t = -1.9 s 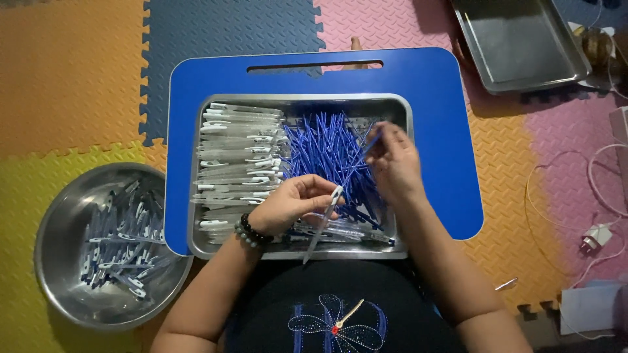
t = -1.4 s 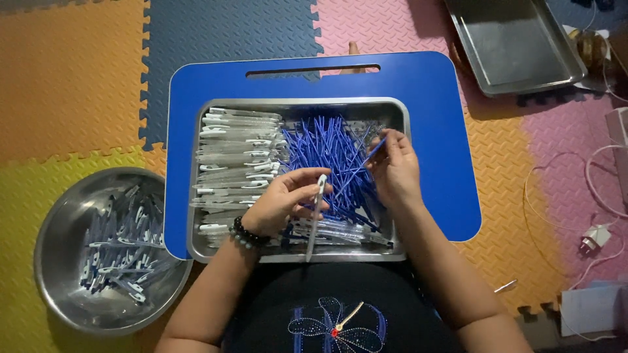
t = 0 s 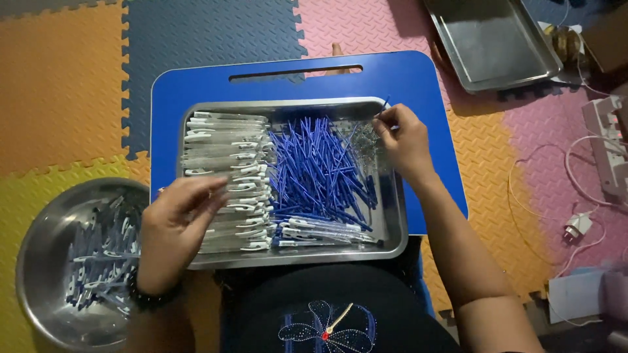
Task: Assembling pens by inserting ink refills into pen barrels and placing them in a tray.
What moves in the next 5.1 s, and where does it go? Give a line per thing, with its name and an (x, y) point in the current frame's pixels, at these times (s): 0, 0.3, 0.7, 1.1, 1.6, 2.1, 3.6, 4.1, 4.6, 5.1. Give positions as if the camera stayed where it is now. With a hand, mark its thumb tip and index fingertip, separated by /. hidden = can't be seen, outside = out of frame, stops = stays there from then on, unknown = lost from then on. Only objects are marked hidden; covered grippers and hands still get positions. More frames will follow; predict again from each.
clear pen barrel with white clip: (198, 186) (207, 210) (201, 220) stops
clear pen barrel with white clip: hidden hidden hidden hidden (306, 193) (308, 196) (304, 194) (302, 211) (291, 236) (277, 233)
blue ink refill: (382, 111) (388, 103) (376, 118) (362, 134) (344, 156) (339, 173) hidden hidden (321, 164) (314, 177)
left hand: (228, 200)/(227, 180) (236, 225)/(241, 214) (266, 221)/(276, 217) (288, 219)/(293, 223) (295, 169)/(297, 160) (289, 164)/(297, 156) (284, 169)/(286, 159) (303, 181)/(307, 176) (295, 203)/(301, 188) (290, 200)/(295, 189)
right hand: (374, 122)/(381, 120) (377, 119)/(381, 116) (350, 145)/(347, 144) (331, 151)/(330, 147) (326, 165)/(327, 159) (313, 186)/(318, 176) (320, 183)/(315, 139) (304, 164)/(306, 168) (346, 127)/(342, 132) (313, 168)/(310, 178)

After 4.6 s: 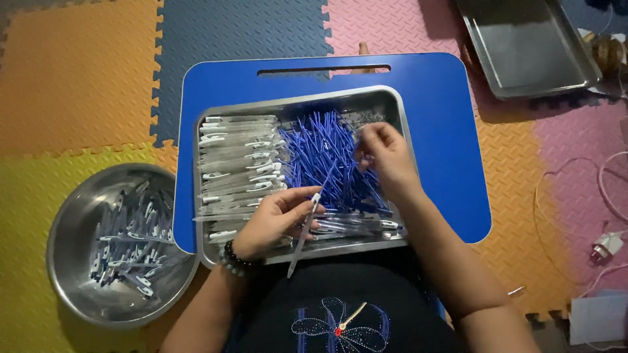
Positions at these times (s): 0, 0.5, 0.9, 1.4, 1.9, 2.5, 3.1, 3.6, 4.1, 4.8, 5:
clear pen barrel with white clip: (304, 234) (291, 231) (275, 231) (232, 212) hidden hidden hidden hidden hidden hidden hidden
blue ink refill: (339, 165) (331, 177) (348, 161) (404, 114) (402, 111) (398, 118) (379, 143) (363, 164) (359, 178) (350, 202) (357, 180)
left hand: (310, 202)/(317, 187) (305, 198)/(311, 188) (280, 191)/(285, 168) (252, 210)/(263, 212) (297, 212)/(305, 216) (353, 212)/(353, 218) (317, 179)/(321, 163) (324, 190)/(326, 165) (325, 190)/(326, 166) (323, 189)/(322, 165) (321, 186)/(319, 164)
right hand: (366, 128)/(362, 133) (330, 168)/(326, 178) (347, 155)/(345, 158) (393, 116)/(397, 115) (390, 118)/(394, 118) (383, 122)/(382, 122) (350, 156)/(357, 149) (331, 177)/(336, 169) (327, 186)/(338, 181) (327, 186)/(327, 189) (328, 175)/(334, 165)

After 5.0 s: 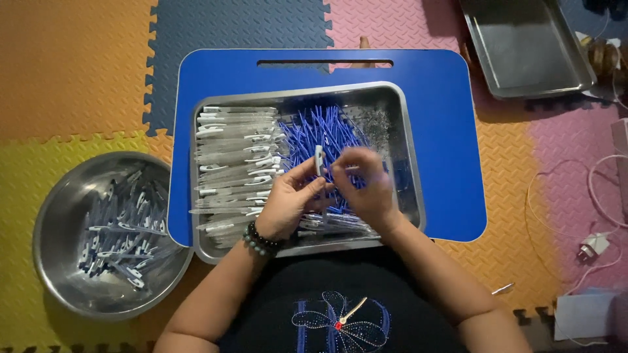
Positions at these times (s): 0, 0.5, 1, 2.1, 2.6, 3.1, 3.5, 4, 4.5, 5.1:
clear pen barrel with white clip: (321, 184) (333, 198) (333, 202) (325, 216) (235, 185) hidden hidden hidden hidden hidden
blue ink refill: (361, 174) (380, 148) (398, 123) (369, 146) (416, 123) (408, 136) (406, 131) (408, 139) (400, 144) (356, 167)
left hand: (323, 178)/(322, 156) (334, 194)/(337, 168) (336, 201)/(342, 176) (332, 206)/(337, 172) (239, 202)/(253, 193) (320, 236)/(321, 234) (321, 227)/(318, 227) (325, 207)/(327, 196) (325, 168)/(319, 149) (316, 165)/(320, 151)
right hand: (331, 168)/(338, 158) (338, 154)/(341, 160) (417, 103)/(408, 107) (368, 144)/(359, 145) (404, 128)/(406, 125) (398, 135)/(398, 128) (394, 136)/(396, 132) (392, 139)/(392, 135) (368, 152)/(373, 147) (330, 183)/(335, 172)

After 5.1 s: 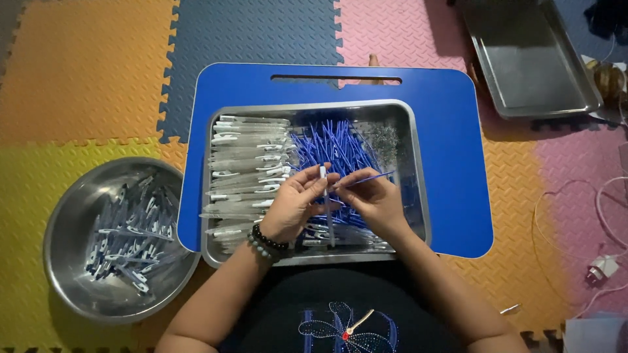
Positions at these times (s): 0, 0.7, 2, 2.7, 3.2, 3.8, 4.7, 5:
clear pen barrel with white clip: (328, 205) (331, 204) (331, 218) (325, 225) (321, 222) (312, 220) (217, 175) (234, 187)
blue ink refill: (363, 180) (362, 189) hidden hidden (346, 185) (351, 173) hidden hidden
left hand: (324, 177)/(328, 164) (325, 180)/(329, 166) (339, 194)/(345, 186) (329, 191)/(335, 182) (331, 189)/(338, 186) (327, 191)/(333, 191) (232, 182)/(233, 161) (246, 202)/(256, 185)
right hand: (337, 196)/(343, 185) (335, 193)/(340, 186) (339, 172)/(343, 181) (355, 172)/(351, 176) (350, 174)/(339, 179) (361, 167)/(370, 147) (330, 202)/(324, 189) (331, 198)/(332, 190)

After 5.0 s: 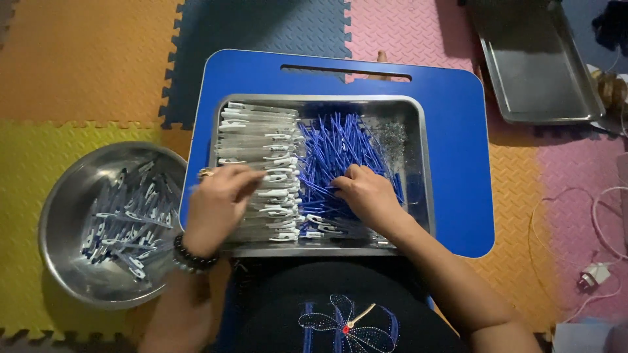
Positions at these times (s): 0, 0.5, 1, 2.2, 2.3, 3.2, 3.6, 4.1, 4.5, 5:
clear pen barrel with white clip: hidden hidden hidden hidden hidden (334, 174) (339, 166) (326, 170) (330, 189) (336, 194)
blue ink refill: hidden hidden hidden hidden hidden hidden (397, 158) (369, 187) (370, 183) (377, 181)
left hand: (252, 194)/(263, 177) (284, 191)/(292, 184) (331, 215)/(336, 217) (335, 234)/(335, 234) (334, 235)/(336, 232) (335, 177)/(337, 158) (328, 174)/(334, 161) (320, 165)/(305, 150) (324, 162)/(327, 150) (334, 168)/(338, 152)
right hand: (336, 194)/(337, 187) (338, 188)/(340, 185) (366, 183)/(362, 177) (347, 211)/(349, 204) (340, 210)/(346, 204) (385, 148)/(370, 168) (374, 160)/(381, 155) (353, 178)/(354, 178) stops

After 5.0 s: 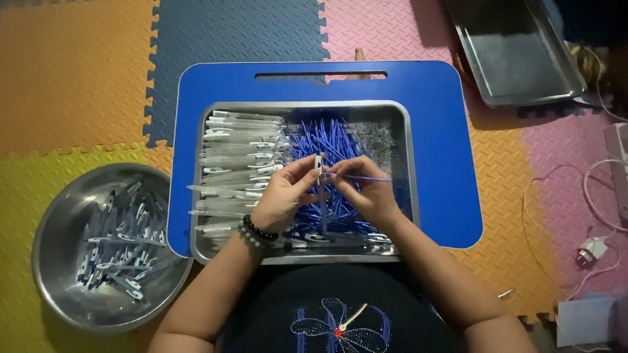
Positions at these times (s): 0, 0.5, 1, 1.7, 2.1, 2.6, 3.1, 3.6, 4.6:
clear pen barrel with white clip: (322, 194) (323, 196) (323, 195) (316, 195) (326, 216) (317, 215) (309, 204) (301, 209) (282, 167)
blue ink refill: (360, 177) (357, 186) (358, 189) hidden hidden hidden (332, 178) (338, 174) (402, 130)
left hand: (317, 169)/(321, 152) (320, 171)/(322, 154) (319, 171)/(321, 155) (313, 167)/(317, 157) (332, 191)/(338, 181) (320, 181)/(328, 169) (318, 176)/(325, 176) (315, 179)/(322, 181) (297, 166)/(293, 138)
right hand: (332, 180)/(337, 174) (327, 185)/(333, 181) (323, 185)/(330, 183) (334, 180)/(331, 158) (340, 168)/(341, 176) (360, 152)/(351, 151) (340, 171)/(333, 175) (349, 160)/(339, 164) (378, 142)/(386, 134)

